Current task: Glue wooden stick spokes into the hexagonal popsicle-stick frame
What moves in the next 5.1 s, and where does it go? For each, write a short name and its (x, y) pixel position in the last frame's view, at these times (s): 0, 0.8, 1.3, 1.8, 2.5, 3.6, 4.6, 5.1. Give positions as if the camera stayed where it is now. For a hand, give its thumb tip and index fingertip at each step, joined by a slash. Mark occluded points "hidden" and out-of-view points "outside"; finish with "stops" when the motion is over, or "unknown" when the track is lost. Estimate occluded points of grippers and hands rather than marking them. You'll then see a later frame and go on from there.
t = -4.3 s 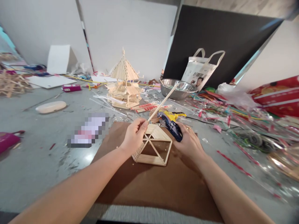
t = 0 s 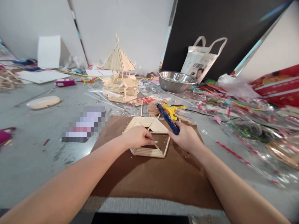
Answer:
blue pipe cutter: (168, 119) (165, 122) (164, 123) (165, 123) (182, 111) (196, 120) (194, 122) (194, 122)
yellow hot glue gun: (171, 111) (171, 111) (171, 111) (171, 111) (171, 111) (171, 111) (185, 112) (176, 125)
thin wooden stick: (154, 142) hidden hidden hidden hidden hidden (142, 119) (142, 119)
left hand: (155, 143)/(154, 143) (153, 146)/(154, 146) (154, 146)/(153, 146) (153, 147)/(153, 146) (154, 148)/(152, 147) (153, 148)/(153, 148) (145, 118)/(143, 121) (142, 115)/(139, 118)
right hand: (169, 131)/(171, 125) (168, 133)/(169, 126) (167, 134)/(169, 126) (167, 133)/(169, 125) (181, 122)/(185, 119) (192, 117)/(202, 115) (175, 125)/(176, 121) (168, 135)/(168, 129)

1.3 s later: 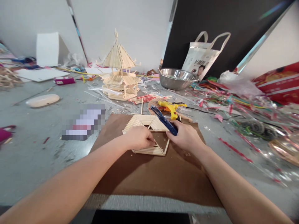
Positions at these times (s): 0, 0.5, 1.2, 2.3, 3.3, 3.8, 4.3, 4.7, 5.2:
blue pipe cutter: (164, 121) (165, 121) (183, 109) (197, 117) (194, 119) stops
yellow hot glue gun: (171, 108) (171, 108) (171, 108) (171, 108) (186, 109) (176, 122) (174, 128) stops
left hand: (154, 144)/(154, 144) (154, 145)/(153, 144) (154, 146)/(153, 145) (153, 146)/(153, 146) (145, 116)/(143, 118) (142, 113)/(139, 115) (142, 113)/(140, 117) stops
right hand: (168, 131)/(169, 123) (168, 131)/(170, 123) (182, 120)/(186, 117) (193, 115)/(204, 113) (176, 122)/(176, 118) (168, 133)/(168, 127) (165, 136)/(164, 130) stops

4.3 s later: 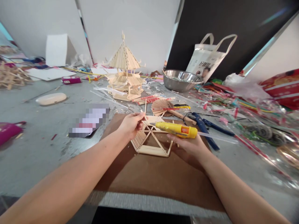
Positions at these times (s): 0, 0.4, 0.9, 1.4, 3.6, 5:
yellow hot glue gun: (178, 129) (178, 129) (178, 129) (178, 129) hidden (191, 119)
thin wooden stick: (146, 122) (146, 122) (146, 122) (146, 122) (153, 118) (158, 143)
left hand: (146, 114)/(145, 117) (146, 114)/(145, 117) (147, 114)/(146, 117) (146, 114)/(146, 117) (156, 121)/(157, 121) (157, 143)/(157, 143)

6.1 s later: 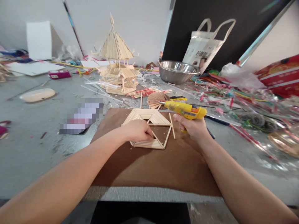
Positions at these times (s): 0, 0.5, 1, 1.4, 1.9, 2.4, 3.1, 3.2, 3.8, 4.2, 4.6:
yellow hot glue gun: (186, 110) (186, 110) (186, 110) (186, 110) (186, 110) (186, 110) (186, 111) (186, 110) (183, 124) (181, 128) (180, 128)
right hand: (175, 115)/(177, 115) (175, 115)/(177, 114) (175, 115)/(178, 116) (174, 115)/(177, 116) (174, 115)/(177, 115) (174, 115)/(177, 115) (174, 115)/(178, 116) (174, 115)/(178, 116) (182, 136)/(176, 132) (181, 138)/(173, 133) (181, 139)/(174, 133)

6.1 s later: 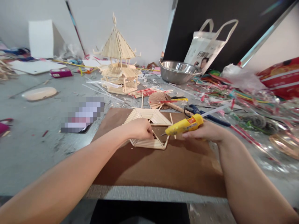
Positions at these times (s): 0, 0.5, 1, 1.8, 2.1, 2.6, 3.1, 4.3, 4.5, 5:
yellow hot glue gun: (185, 125) (192, 109) (185, 107) (180, 105) (177, 108) (173, 107) stops
thin wooden stick: (172, 123) (172, 123) (172, 123) (172, 123) (172, 123) (172, 123) (176, 127) (166, 134) (163, 134) (161, 134)
left hand: (154, 138)/(151, 139) (146, 117)/(146, 120) (140, 114)/(141, 115) (139, 113)/(140, 114) (139, 113)/(139, 114) (139, 113)/(139, 115) (139, 113)/(139, 111) (156, 128)/(152, 131) (155, 131)/(151, 134) (153, 135)/(147, 137)
right hand: (185, 137)/(177, 131) (182, 114)/(183, 113) (185, 113)/(184, 110) (180, 115)/(179, 112) (181, 113)/(179, 110) (174, 119)/(175, 110) (175, 125)/(177, 126) (176, 138)/(176, 139) (173, 136)/(173, 137) (171, 133)/(171, 135)

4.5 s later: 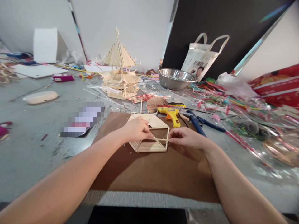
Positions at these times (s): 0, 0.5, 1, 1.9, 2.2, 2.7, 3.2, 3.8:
left hand: (153, 136)/(149, 139) (152, 140)/(145, 142) (151, 140)/(145, 141) (150, 142)/(147, 142) (152, 142)/(149, 143) (155, 141)/(153, 142) (155, 141)/(154, 142) (157, 138)/(154, 140)
right hand: (170, 141)/(170, 142) (168, 138)/(169, 140) (167, 140)/(168, 142) (168, 143)/(166, 144) (169, 143)/(166, 144) (168, 143)/(166, 144) (168, 143)/(166, 145) (180, 122)/(179, 124)

